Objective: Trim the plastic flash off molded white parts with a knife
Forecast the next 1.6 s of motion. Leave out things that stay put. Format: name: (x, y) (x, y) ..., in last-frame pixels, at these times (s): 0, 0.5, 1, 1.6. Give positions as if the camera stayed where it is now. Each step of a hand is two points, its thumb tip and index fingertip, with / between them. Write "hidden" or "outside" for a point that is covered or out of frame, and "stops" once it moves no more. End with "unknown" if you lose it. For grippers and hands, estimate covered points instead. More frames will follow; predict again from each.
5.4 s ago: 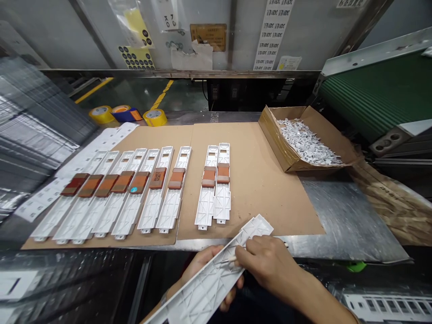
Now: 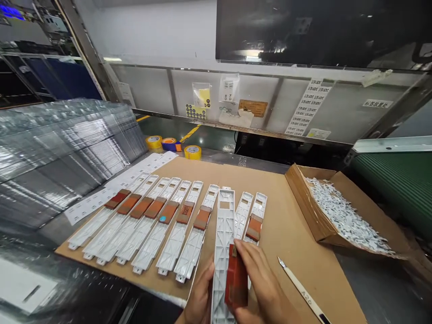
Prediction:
long white ribbed plastic part: (222, 265) (224, 267) (229, 273) (213, 240)
red-brown taped weight block: (236, 277) (223, 280) (226, 283) (220, 220)
long white ribbed plastic part: (240, 225) (240, 225) (240, 225) (235, 238)
left hand: (214, 263)/(224, 249) (216, 283)/(220, 262) (227, 304)/(232, 281) (222, 227)/(214, 207)
right hand: (247, 298)/(236, 244) (238, 308)/(223, 255) (233, 251)/(230, 254) (219, 284)/(219, 277)

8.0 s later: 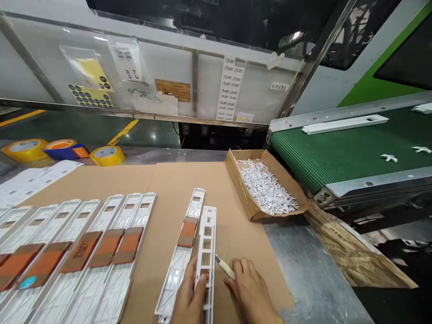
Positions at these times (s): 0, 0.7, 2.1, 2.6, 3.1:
craft knife with cream handle: (228, 270) (244, 257) (238, 255) (239, 256) (241, 246)
white plastic strip with square holes: (206, 263) (221, 279) hidden hidden (223, 274)
left hand: (201, 273)/(199, 252) (217, 301)/(228, 269) unknown
right hand: (231, 268)/(232, 269) (248, 262)/(240, 252) (239, 253)/(237, 254) (239, 255)/(237, 253) (233, 245)/(233, 244)

